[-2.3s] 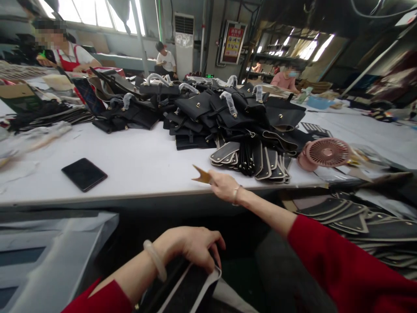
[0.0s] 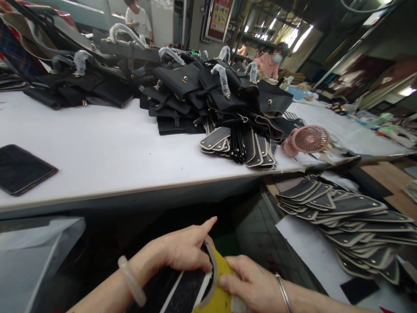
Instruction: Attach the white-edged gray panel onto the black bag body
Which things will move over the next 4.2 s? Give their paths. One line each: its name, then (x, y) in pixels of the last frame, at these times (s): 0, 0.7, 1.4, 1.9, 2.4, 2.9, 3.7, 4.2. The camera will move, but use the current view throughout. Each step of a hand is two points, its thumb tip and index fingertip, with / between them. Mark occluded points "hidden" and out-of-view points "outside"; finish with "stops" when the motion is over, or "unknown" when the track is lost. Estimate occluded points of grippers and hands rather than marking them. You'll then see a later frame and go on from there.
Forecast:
black bag body: (182, 294) outside outside (180, 302) (191, 299) (178, 306) (183, 308) (187, 302)
yellow forked scraper tool: (220, 285) (194, 299) (222, 248) (199, 231) (193, 231) (187, 231) (207, 237) (205, 237)
left hand: (208, 275)/(216, 217) (203, 250)/(197, 220) (198, 260)/(201, 244) (196, 258)/(199, 242) (197, 254)/(199, 241) (197, 257)/(203, 250) (189, 253)/(167, 225) (191, 254)/(186, 230)
right hand: (218, 281)/(222, 289) (192, 282)/outside (213, 254)/(203, 262) (197, 228)/(188, 251) unknown

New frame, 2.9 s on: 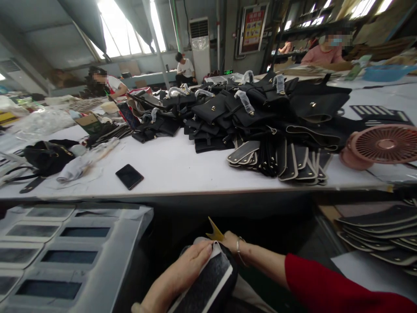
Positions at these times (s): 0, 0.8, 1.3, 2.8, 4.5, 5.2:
black bag body: (205, 285) (206, 282) (209, 278) (208, 282) (206, 273) (198, 304)
yellow forked scraper tool: (217, 234) (227, 236) (224, 234) (228, 245) (218, 235) (216, 230)
left hand: (215, 245)/(224, 246) (211, 243)/(200, 222) (212, 244)/(212, 229) (214, 258)/(219, 253) (211, 252)/(216, 249) (213, 250)/(217, 248)
right hand: (212, 239)/(216, 244) (213, 222)/(226, 225) (208, 226)/(220, 226) (216, 235)/(225, 244) (213, 246)/(213, 249) (218, 247)/(216, 245)

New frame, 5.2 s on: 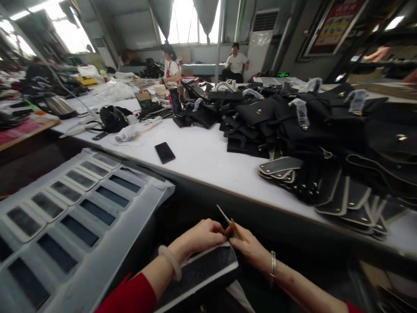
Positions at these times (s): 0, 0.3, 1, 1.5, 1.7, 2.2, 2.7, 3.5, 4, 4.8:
black bag body: (201, 276) (196, 277) (178, 293) (175, 288) (178, 283) (173, 280) (172, 280) (176, 282) stops
yellow forked scraper tool: (231, 226) (233, 226) (166, 265) (158, 268) (155, 267) (150, 266) (152, 266) (163, 271) (166, 252) (142, 262)
left hand: (224, 242)/(227, 242) (150, 240)/(163, 235) (128, 298)/(152, 278) (129, 295)/(151, 279) (131, 295)/(137, 272) (124, 299)/(119, 286) (132, 296)/(137, 279) (139, 301)/(140, 278) (134, 293)/(145, 274) (135, 290)/(148, 273)
right hand: (230, 241)/(227, 239) (232, 229)/(228, 224) (159, 259)/(178, 258) (144, 265)/(163, 256) (137, 264)/(157, 255) (129, 270)/(147, 256) (132, 273)/(148, 258) (143, 272)/(159, 261) (152, 244)/(171, 250) (141, 285)/(138, 282)

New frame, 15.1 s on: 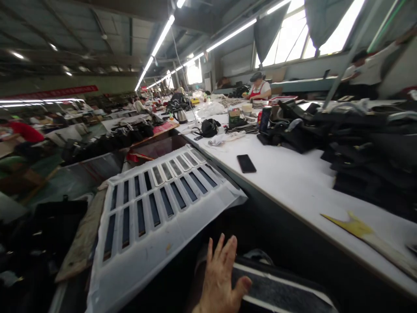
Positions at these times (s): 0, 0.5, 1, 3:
black bag body: (277, 291) outside stops
dark panel with white corner tabs: hidden (293, 298) (275, 297) (269, 291)
left hand: (250, 282)/(236, 240) (224, 274)/(225, 262) (232, 268)/(222, 278) unknown

